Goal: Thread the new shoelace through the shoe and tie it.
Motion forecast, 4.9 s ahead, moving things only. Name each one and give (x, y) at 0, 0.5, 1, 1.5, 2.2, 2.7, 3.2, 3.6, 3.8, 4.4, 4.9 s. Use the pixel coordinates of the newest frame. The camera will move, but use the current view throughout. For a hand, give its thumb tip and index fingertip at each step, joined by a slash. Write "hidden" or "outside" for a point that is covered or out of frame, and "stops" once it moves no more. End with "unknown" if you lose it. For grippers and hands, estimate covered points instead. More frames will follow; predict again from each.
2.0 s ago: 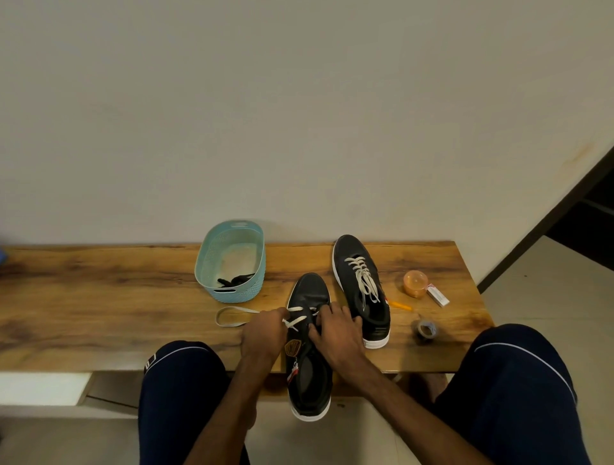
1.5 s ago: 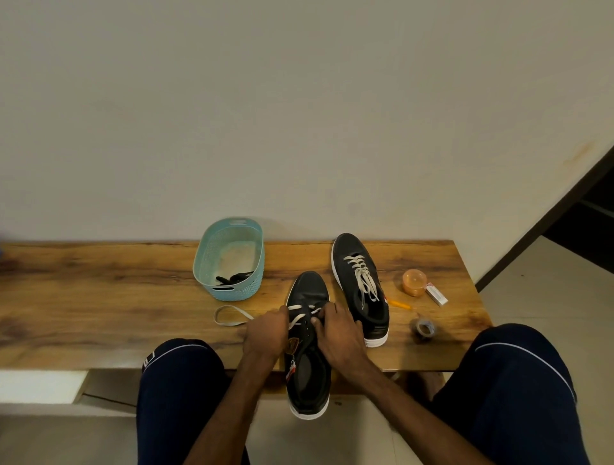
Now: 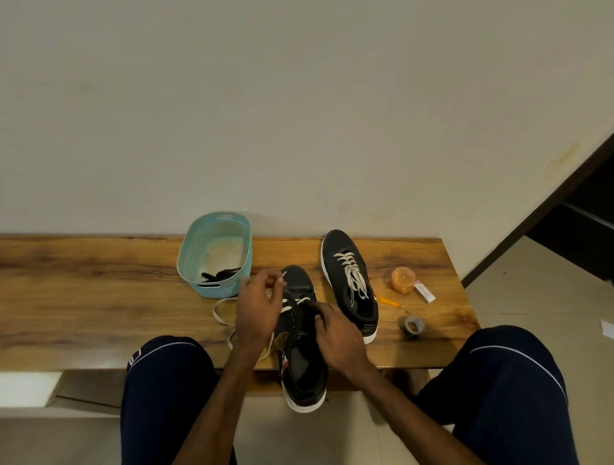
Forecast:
white shoelace: (282, 303) (297, 305) (296, 306) (297, 307) (298, 311) (306, 308) (301, 311) (301, 307) (295, 308) (307, 310) (307, 306)
left hand: (278, 277)/(280, 275) (307, 301)/(304, 299) (306, 301)/(305, 299) (306, 301)/(307, 303) (302, 315)/(300, 303) (301, 321)/(261, 307) (302, 328)/(270, 322) (291, 322)/(272, 325) (263, 334)/(257, 333) (274, 324)/(268, 316) (302, 323)/(288, 310)
right hand: (316, 313)/(311, 301) (329, 313)/(317, 302) (326, 312)/(317, 300) (327, 312)/(317, 300) (309, 302)/(310, 305) (351, 281)/(348, 285) (317, 309)/(315, 310) (344, 337)/(344, 338) (340, 329)/(340, 331) (351, 385)/(347, 373) (324, 312)/(324, 303)

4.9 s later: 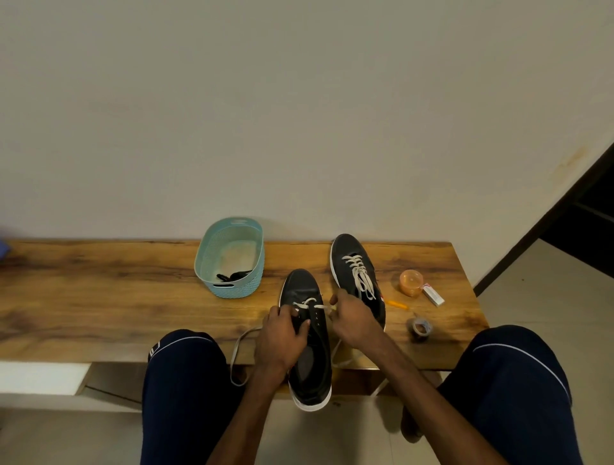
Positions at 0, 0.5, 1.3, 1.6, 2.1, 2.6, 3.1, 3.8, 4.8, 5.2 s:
white shoelace: (315, 306) (306, 304) (297, 308) (297, 307) (296, 308) (277, 320) (289, 312) (298, 316) (281, 315) (300, 316)
left hand: (309, 322)/(297, 309) (294, 318)/(294, 310) (289, 315)/(295, 315) (298, 320)/(298, 316) (295, 317)/(294, 315) (225, 284)/(232, 284) (273, 297)/(282, 302) (287, 318)/(282, 317) (237, 290)/(246, 286) (279, 300)/(271, 281)
right hand: (330, 311)/(331, 303) (315, 303)/(311, 302) (304, 311)/(305, 306) (315, 325)/(304, 310) (314, 317)/(306, 304) (302, 322)/(309, 299) (307, 327)/(317, 303) (308, 327)/(321, 306) (306, 317)/(302, 323) (327, 318)/(324, 312)

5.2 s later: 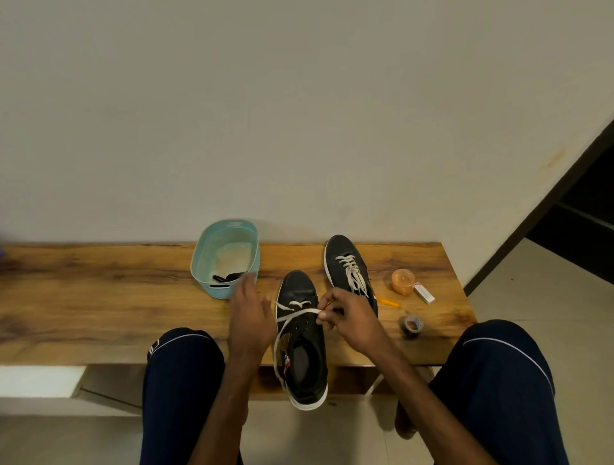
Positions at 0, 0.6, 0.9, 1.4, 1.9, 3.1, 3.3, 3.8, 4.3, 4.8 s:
white shoelace: (296, 313) (296, 309) (302, 305) (295, 307) (304, 308) (303, 314) (311, 308) (299, 316) (311, 310) (314, 311)
left hand: (274, 298)/(266, 280) (288, 304)/(294, 308) (302, 308)/(310, 313) (292, 308)/(295, 303) (302, 314)/(306, 308) (311, 325)/(300, 303) (310, 327)/(282, 301) (313, 325)/(276, 314) (308, 325)/(282, 317) (284, 314)/(291, 326)
right hand: (322, 314)/(318, 309) (320, 308)/(311, 301) (306, 313)/(310, 308) (299, 338)/(306, 313) (324, 319)/(316, 312) (320, 310)/(317, 311) (346, 267)/(340, 267) (318, 312)/(316, 302) (331, 304)/(334, 307) (326, 315)/(324, 310)

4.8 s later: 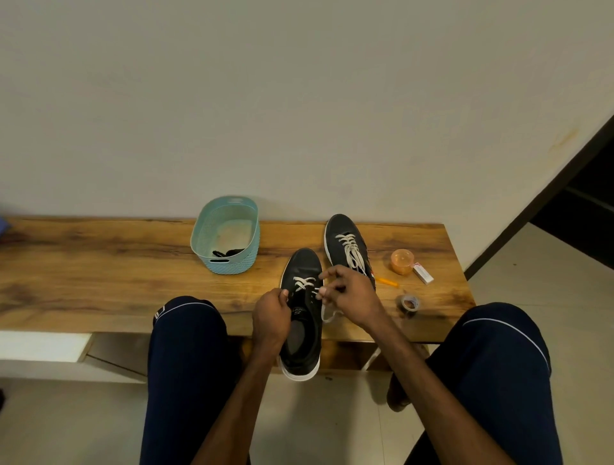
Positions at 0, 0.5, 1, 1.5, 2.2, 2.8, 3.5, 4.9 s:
white shoelace: (311, 287) (301, 285) (302, 286) (287, 289) (287, 293) (292, 296) (294, 292) (301, 286)
left hand: (282, 290)/(289, 301) (281, 292)/(288, 300) (286, 292)/(290, 295) (260, 278)/(268, 278) (244, 268)/(258, 273) (273, 318)/(266, 326) (268, 284)/(268, 282) (299, 293)/(308, 291)
right hand: (323, 291)/(321, 286) (296, 293)/(297, 293) (298, 293)/(300, 294) (290, 306)/(305, 288) (293, 309)/(322, 293) (294, 310)/(323, 294) (299, 305)/(319, 296) (307, 293)/(305, 290)

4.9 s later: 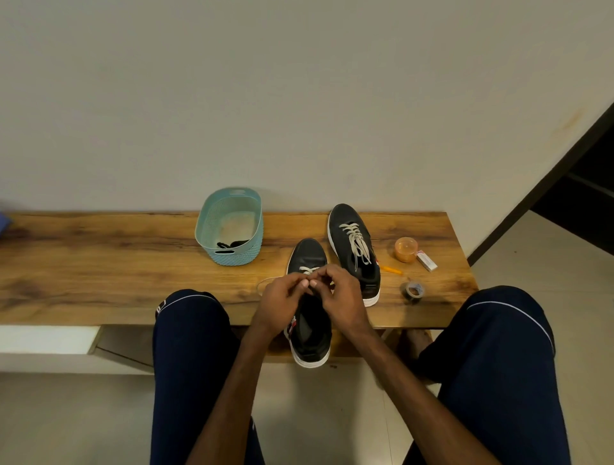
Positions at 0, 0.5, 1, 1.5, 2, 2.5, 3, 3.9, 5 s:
white shoelace: (307, 274) (307, 278) (311, 276) (312, 276) (312, 276) (313, 279) (311, 282) (319, 283) (305, 285)
left hand: (305, 282)/(314, 280) (305, 282)/(303, 279) (316, 284)/(315, 282) (314, 284)/(314, 281) (316, 284)/(315, 279) (316, 292)/(305, 273) (314, 294)/(282, 283) (304, 291)/(299, 287) (294, 291)/(294, 287)
right hand: (313, 281)/(311, 278) (316, 292)/(317, 283) (330, 288)/(323, 283) (328, 288)/(323, 284) (322, 287)/(321, 283) (330, 280)/(327, 280) (335, 278)/(333, 273) (349, 284)/(348, 280) (308, 292)/(309, 283)

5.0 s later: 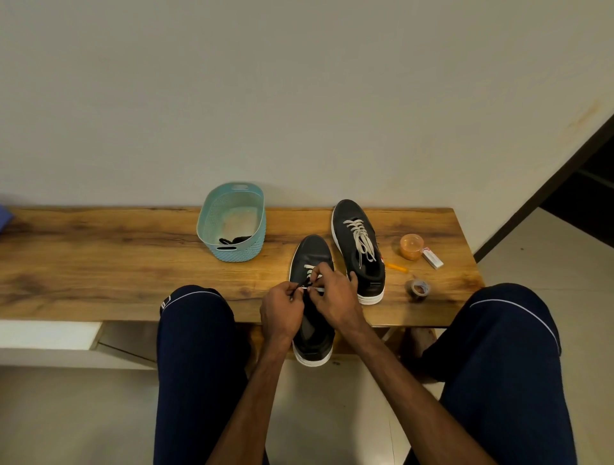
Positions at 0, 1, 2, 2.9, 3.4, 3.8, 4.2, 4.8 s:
white shoelace: (309, 282) (305, 279) (302, 292) (310, 284) (293, 294) (299, 287) (308, 289) (315, 281)
left hand: (297, 288)/(297, 284) (284, 276)/(290, 279) (274, 287)/(280, 300) (295, 287)/(294, 294) (263, 250)/(285, 250) (239, 260)/(247, 258) (264, 273)/(265, 276) (314, 282)/(316, 292)
right hand: (311, 290)/(313, 280) (302, 303)/(307, 284) (307, 306)/(311, 280) (318, 305)/(329, 279) (295, 299)/(297, 285) (321, 284)/(314, 279) (346, 275)/(337, 269) (317, 287)/(323, 282)

